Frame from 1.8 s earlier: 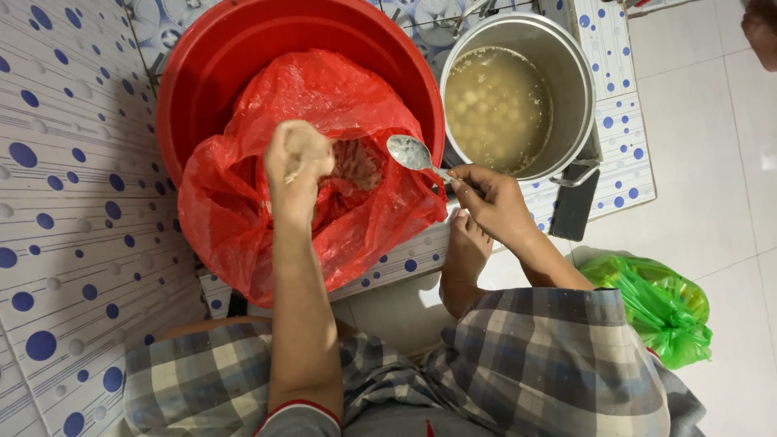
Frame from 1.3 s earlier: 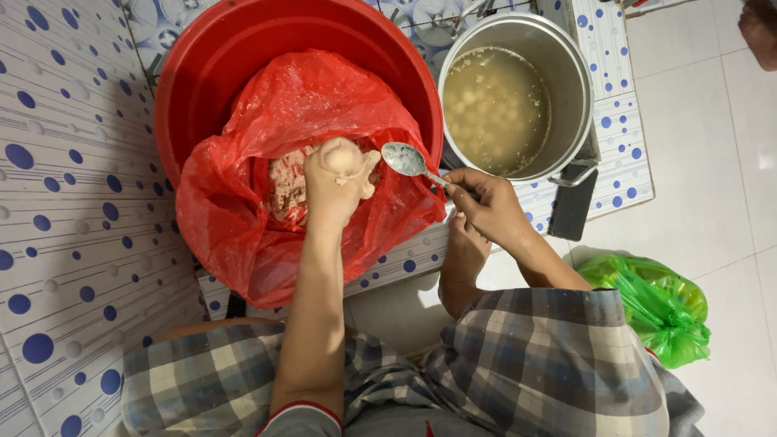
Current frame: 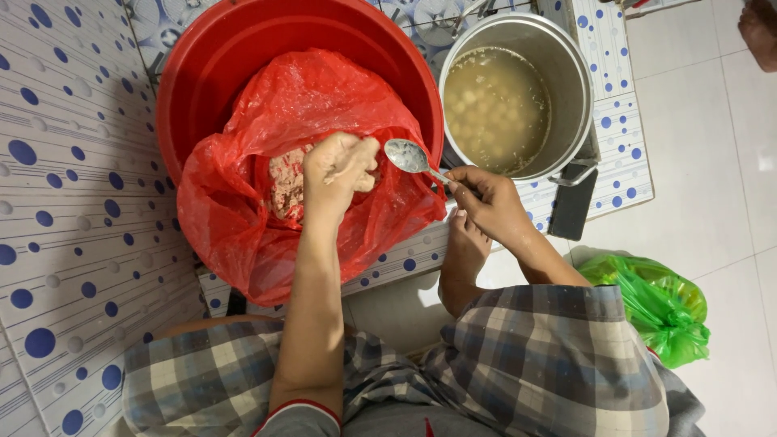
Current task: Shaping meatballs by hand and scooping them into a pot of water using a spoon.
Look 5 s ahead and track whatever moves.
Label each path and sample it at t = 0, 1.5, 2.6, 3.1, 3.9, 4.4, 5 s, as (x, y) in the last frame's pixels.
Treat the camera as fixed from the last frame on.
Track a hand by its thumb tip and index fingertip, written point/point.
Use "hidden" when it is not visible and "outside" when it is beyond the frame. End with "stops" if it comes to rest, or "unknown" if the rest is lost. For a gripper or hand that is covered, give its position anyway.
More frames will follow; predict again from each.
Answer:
metal spoon: (429, 170) (458, 127) (406, 198) (408, 190) (408, 207) stops
handful of meat paste: (345, 155) (354, 164) (362, 153) (359, 153) (352, 147) (349, 159) (353, 148)
left hand: (368, 142)/(367, 148) (366, 165)/(363, 171) (387, 164)/(377, 147) (346, 132)/(359, 137) (371, 140)/(364, 139) (383, 152)/(365, 161) (387, 143)/(378, 135)
right hand: (456, 188)/(445, 185) (482, 145)/(477, 146) (434, 203)/(421, 202) (440, 203)/(426, 198) (435, 216)/(426, 213) stops

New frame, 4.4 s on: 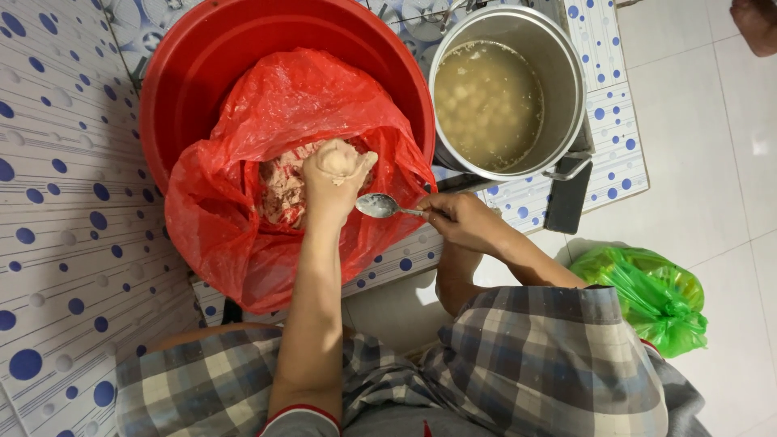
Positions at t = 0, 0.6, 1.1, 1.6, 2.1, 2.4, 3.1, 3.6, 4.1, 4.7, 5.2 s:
metal spoon: (401, 210) (401, 208) (401, 211) (401, 211) (421, 146) (395, 153) (389, 177) (465, 129) (487, 122) (397, 169) (395, 175)
handful of meat paste: (339, 163) (341, 152) (342, 156) (336, 167) (344, 158) (350, 174) (348, 170) (347, 168) (346, 165) (348, 163) (351, 169)
raw meatball: hidden hidden hidden hidden hidden (348, 162) (361, 171) (446, 113) hidden hidden hidden
left hand: (373, 154)/(355, 165) (376, 146)/(366, 138) (373, 152)/(361, 155) (372, 158)/(357, 169) (379, 157)/(372, 148) (386, 165)/(372, 158) (366, 180)/(362, 180) (360, 172)/(356, 174) (363, 166)/(355, 171) (351, 158)/(341, 150) (355, 144)/(339, 141)
right hand: (427, 218)/(417, 214) (429, 218)/(419, 214) (431, 219)/(419, 216) (430, 220)/(417, 215) (452, 168)/(443, 157) (429, 176)/(416, 163) (416, 194)/(404, 192) (483, 146)/(477, 141) (499, 142)/(493, 135) (423, 189)/(413, 175) (427, 191)/(414, 186)

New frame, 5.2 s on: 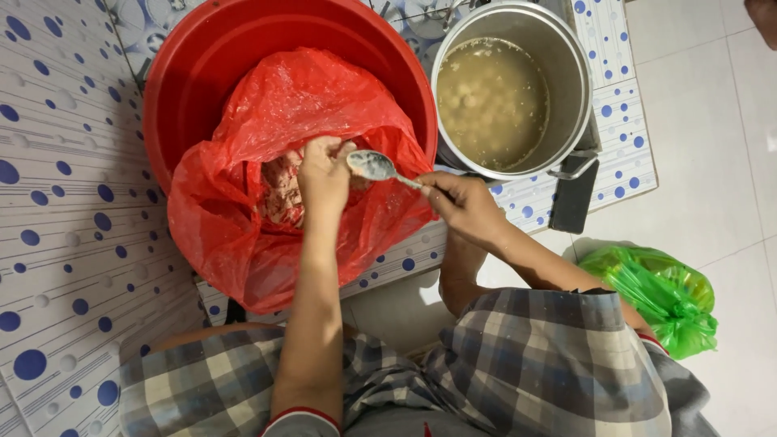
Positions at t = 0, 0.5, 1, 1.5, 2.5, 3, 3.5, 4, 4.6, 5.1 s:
metal spoon: (396, 176) (386, 155) (381, 183) (379, 181) (374, 175) (382, 182) (377, 178) (427, 141) (424, 147) (424, 148)
handful of meat paste: (352, 170) (334, 176) (340, 178) (337, 178) (344, 169) (338, 171) (355, 163) (340, 174) (356, 169) (338, 164)
left hand: (356, 145)/(340, 141) (310, 127)/(320, 164) (315, 136)/(322, 166) (309, 135)/(313, 163) (332, 144)/(333, 129) (315, 140)/(325, 141) (336, 148)/(346, 144) (330, 135)/(322, 159) (352, 148)/(359, 172) (375, 158)/(360, 171)
right hand: (428, 192)/(415, 186) (425, 182)/(412, 170) (408, 196)/(397, 190) (406, 199)/(391, 185) (417, 192)/(398, 176) (428, 192)/(404, 182) (421, 189)/(402, 176) (459, 166)/(445, 153) (453, 168)/(442, 159) (452, 170)/(441, 159)

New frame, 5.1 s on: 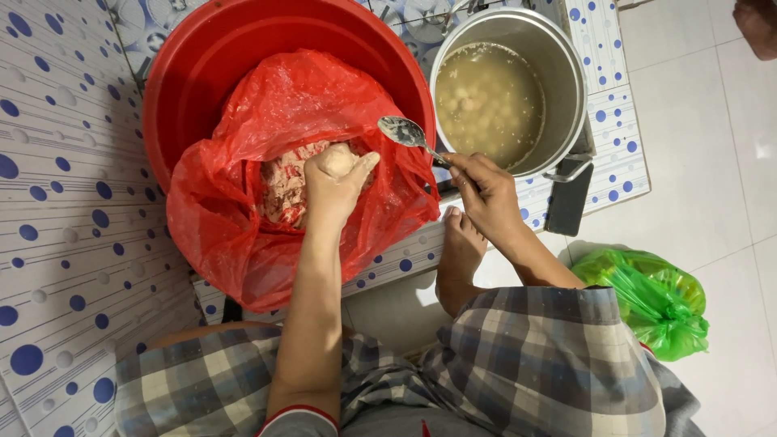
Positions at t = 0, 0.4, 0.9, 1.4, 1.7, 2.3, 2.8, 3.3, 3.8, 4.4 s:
metal spoon: (425, 147) (425, 147) (424, 147) (417, 145) (393, 151) (389, 179) (480, 126) (485, 142) (487, 130) (491, 137)
raw meatball: hidden hidden (341, 152) (346, 159) (349, 163) (362, 171) (461, 118) hidden hidden hidden
left hand: (376, 157)/(361, 170) (370, 144)/(363, 141) (390, 157)/(363, 162) (386, 156)/(368, 142) (385, 160)/(370, 172) (359, 169)/(362, 175) (354, 171)/(348, 175) (355, 184)/(346, 185) (320, 163)/(312, 156) (318, 149)/(306, 139)
right hand: (452, 170)/(441, 158) (452, 170)/(443, 160) (452, 170)/(442, 160) (447, 169)/(436, 157) (431, 177)/(420, 164) (423, 192)/(412, 184) (497, 147)/(491, 139) (502, 154)/(493, 149) (502, 152)/(495, 141) (507, 158)/(501, 149)

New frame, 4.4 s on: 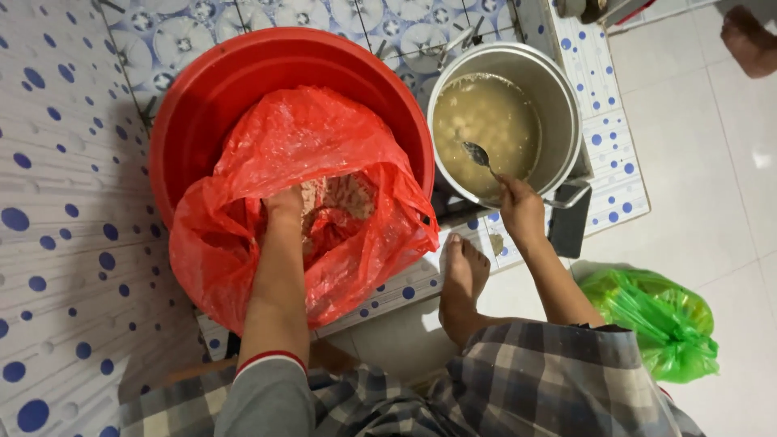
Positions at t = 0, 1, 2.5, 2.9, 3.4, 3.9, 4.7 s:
metal spoon: (488, 166) (490, 170) (444, 235) (432, 253) (434, 224) (431, 212) (432, 176)
handful of meat paste: hidden hidden (237, 226) (237, 209) (286, 222) (321, 218) (336, 218)
left hand: (313, 179)/(300, 169) (312, 197)/(300, 187) (145, 215)/(238, 207) (229, 174)/(213, 209) (291, 184)/(288, 185) (351, 191)/(329, 199) (346, 207)/(339, 197)
right hand: (504, 188)/(498, 179) (507, 193)/(502, 183) (476, 252)/(466, 241) (464, 262)/(464, 277) (469, 238)/(458, 228) (463, 230)/(453, 220) (468, 195)/(458, 189)

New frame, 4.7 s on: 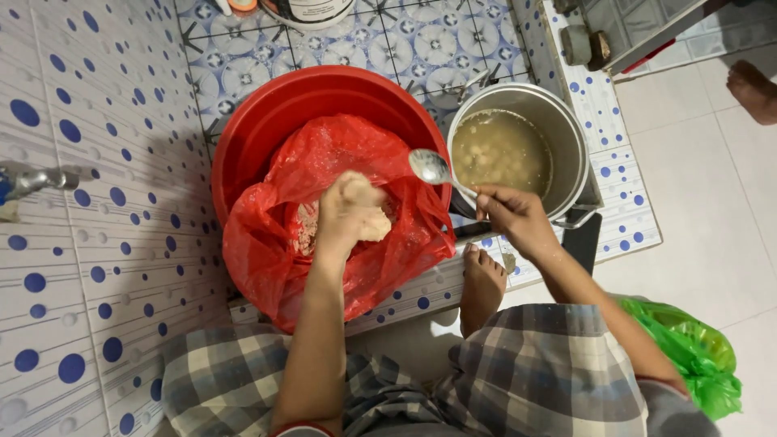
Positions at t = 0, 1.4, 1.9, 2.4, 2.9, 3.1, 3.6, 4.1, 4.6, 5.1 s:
metal spoon: (452, 181) (394, 207) (500, 186) (457, 178) (421, 214) (422, 221) (425, 234) stops
handful of meat paste: (367, 211) (366, 231) (359, 219) (371, 221) (375, 180) (375, 194) (364, 211) (369, 211) (374, 212) (366, 208)
raw meatball: (356, 189) (370, 199) (485, 180) hidden hidden hidden hidden hidden hidden hidden
left hand: (376, 203)/(371, 192) (362, 204)/(362, 202) (369, 199)/(363, 202) (375, 184)/(357, 200) (423, 205)/(405, 187) (384, 185)/(377, 182) (365, 178)/(364, 188) (395, 193)/(380, 193) (379, 182)/(378, 190) (398, 191)/(377, 205)
right hand: (482, 199)/(474, 193) (430, 212)/(422, 209) (513, 201)/(507, 195) (490, 196)/(480, 185) (443, 224)/(433, 225) (444, 230)/(436, 229) (444, 241)/(439, 239) stops

